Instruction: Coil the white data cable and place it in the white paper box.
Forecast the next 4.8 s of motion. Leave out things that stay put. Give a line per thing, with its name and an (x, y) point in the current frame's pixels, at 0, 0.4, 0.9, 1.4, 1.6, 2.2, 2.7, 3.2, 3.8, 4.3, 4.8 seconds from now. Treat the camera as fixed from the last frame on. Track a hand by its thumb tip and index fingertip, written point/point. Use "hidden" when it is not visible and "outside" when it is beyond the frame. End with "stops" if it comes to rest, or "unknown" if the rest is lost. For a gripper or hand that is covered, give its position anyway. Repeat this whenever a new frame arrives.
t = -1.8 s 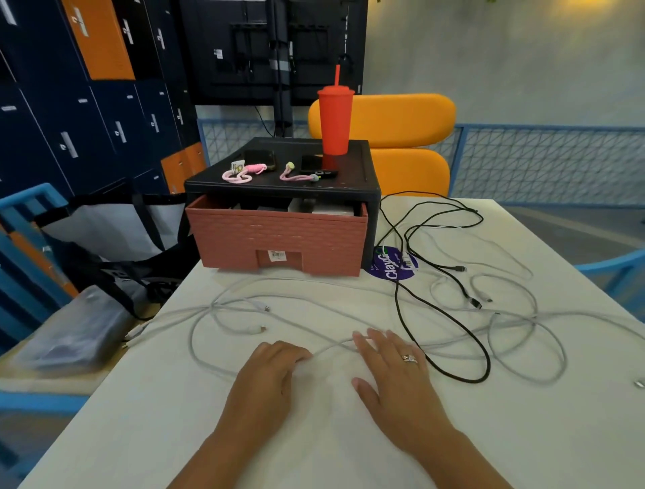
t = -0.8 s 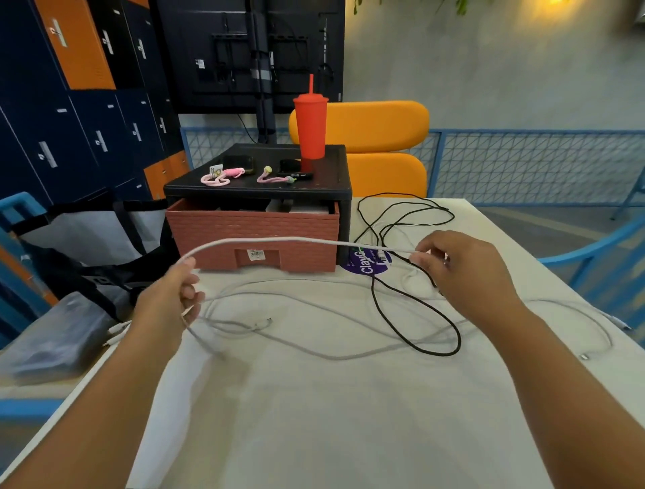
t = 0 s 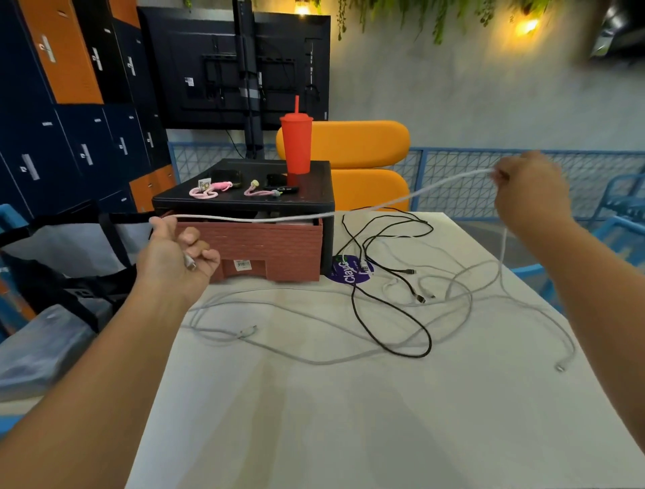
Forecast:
white data cable: (373, 208) (378, 183) (385, 198) (315, 371) (328, 359) (337, 308) (301, 248) (334, 216) (336, 216) (326, 222) (325, 211)
left hand: (155, 214)/(182, 215) (151, 208)/(172, 205) (188, 176)/(177, 152) (265, 219)/(275, 194) (274, 237)/(295, 242) (301, 199)/(334, 209) (286, 151)/(300, 119) (323, 203)/(347, 198) (328, 213)/(331, 209) (301, 201)/(314, 212) (309, 203)/(319, 191)
right hand: (502, 170)/(499, 173) (529, 147)/(527, 149) (485, 90)/(466, 91) (378, 310)/(359, 314) (413, 304)/(399, 279) (320, 238)/(315, 229) (305, 258)/(291, 267) (344, 200)/(349, 212) (355, 193)/(342, 205) (345, 197)/(332, 211) (343, 194)/(329, 203)

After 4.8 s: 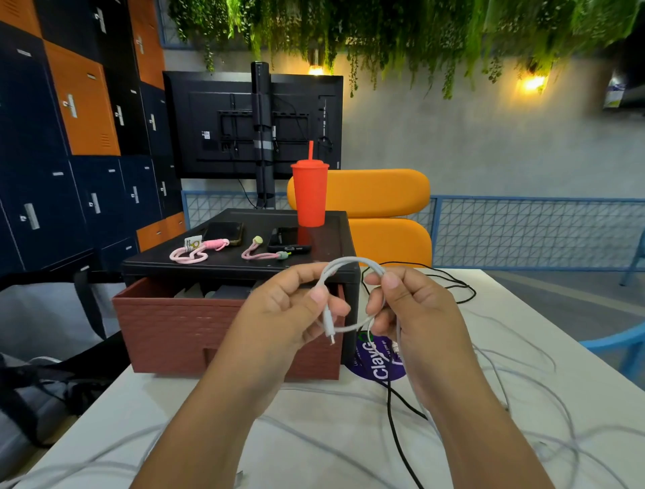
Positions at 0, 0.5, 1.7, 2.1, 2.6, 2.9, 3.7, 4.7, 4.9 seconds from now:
white data cable: (353, 295) (336, 333) (318, 325) (357, 309) (345, 306) (361, 302) (380, 325) (292, 282) (305, 291)
left hand: (328, 286)/(345, 268) (328, 286)/(357, 318) (308, 289)/(333, 262) (353, 305)/(389, 310) (326, 281)/(359, 287) (351, 289)/(374, 287) (354, 303)/(378, 327) (283, 259)/(290, 242) (308, 275)/(337, 270)
right hand: (381, 270)/(361, 285) (351, 291)/(345, 301) (371, 300)/(351, 292) (396, 267)/(391, 242) (356, 291)/(348, 309) (377, 274)/(377, 309) (413, 248)/(403, 266) (337, 337)/(326, 341) (329, 348)/(338, 348)

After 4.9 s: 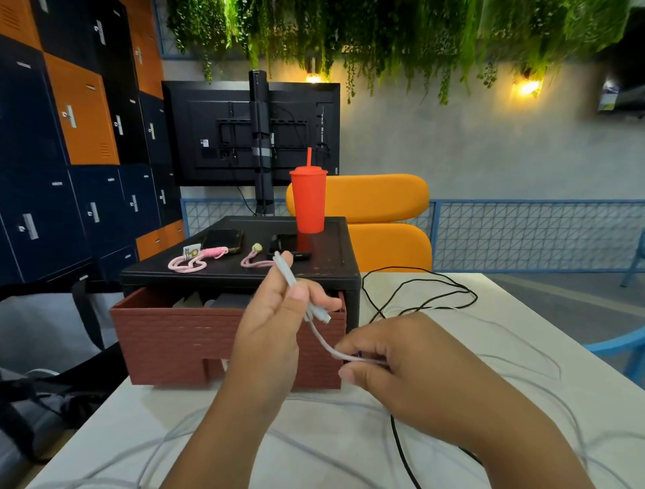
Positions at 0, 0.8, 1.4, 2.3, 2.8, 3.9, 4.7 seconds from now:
white data cable: (305, 299) (349, 308) (304, 287) (299, 289) (344, 335) (344, 323) (345, 315)
left hand: (308, 283)/(338, 278) (333, 294)/(368, 305) (275, 271)/(321, 260) (305, 282)/(328, 259) (342, 286)/(357, 368) (308, 273)/(324, 334) (312, 269)/(323, 331)
right hand: (330, 358)/(340, 357) (395, 271)/(389, 255) (358, 301)/(331, 304) (323, 337)/(353, 368) (348, 314)/(350, 296) (360, 294)/(351, 290) (350, 330)/(333, 315)

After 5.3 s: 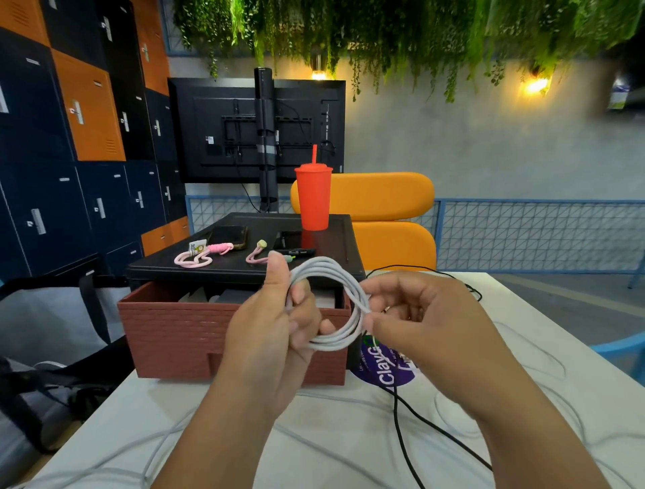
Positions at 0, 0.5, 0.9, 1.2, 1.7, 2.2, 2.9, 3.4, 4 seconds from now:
white data cable: (326, 303) (359, 310) (412, 330) (454, 408) (454, 467) (454, 472) (448, 468) stops
red-brown plastic drawer: (214, 336) (214, 336) (214, 336) (214, 336) (214, 336) (214, 336) (214, 336) (214, 336) (225, 345)
left hand: (274, 252)/(303, 303) (325, 274)/(352, 290) (373, 321)/(382, 299) (428, 394)/(443, 382) (450, 480)/(436, 431) (440, 471)/(422, 420) (395, 445)/(394, 409) (296, 324)/(294, 289) (290, 305)/(283, 316)
right hand: (353, 320)/(346, 298) (381, 298)/(372, 299) (439, 309)/(430, 316) (488, 396)/(476, 387) (513, 480)/(490, 450) (509, 488)/(479, 458) (511, 457)/(494, 420) (372, 319)/(370, 287) (330, 271)/(332, 256)

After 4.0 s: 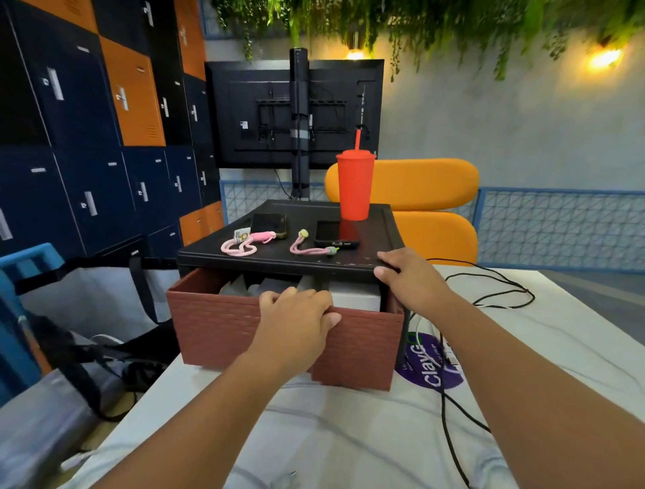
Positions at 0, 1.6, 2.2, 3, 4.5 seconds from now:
red-brown plastic drawer: (272, 338) outside outside outside outside
white paper box: (350, 296) (322, 341) (340, 278) outside outside
left hand: (337, 299)/(328, 310) (250, 328)/(261, 339) (211, 257)/(233, 244) outside (356, 427)/(345, 435)
right hand: (375, 265)/(377, 248) (374, 263)/(378, 249) (425, 219)/(397, 224) outside (392, 295)/(397, 272)

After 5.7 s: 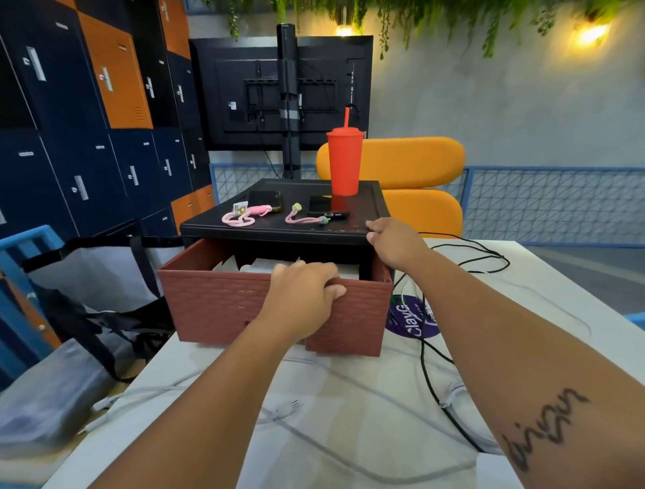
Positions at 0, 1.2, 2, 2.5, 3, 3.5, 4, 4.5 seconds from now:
white paper box: (496, 473) outside (371, 386) (357, 305) (359, 306) (368, 313) stops
left hand: (343, 275)/(335, 285) outside/(461, 426) (380, 484)/(336, 372) (337, 366)/(305, 285) (332, 355)/(311, 285) (340, 361)/(324, 293) stops
right hand: (371, 231)/(367, 220) (580, 481)/(567, 455) (440, 445)/(432, 434) (464, 427)/(454, 410) (477, 430)/(447, 405) (474, 433)/(489, 439) (461, 419)/(494, 431) (451, 396)/(435, 360)

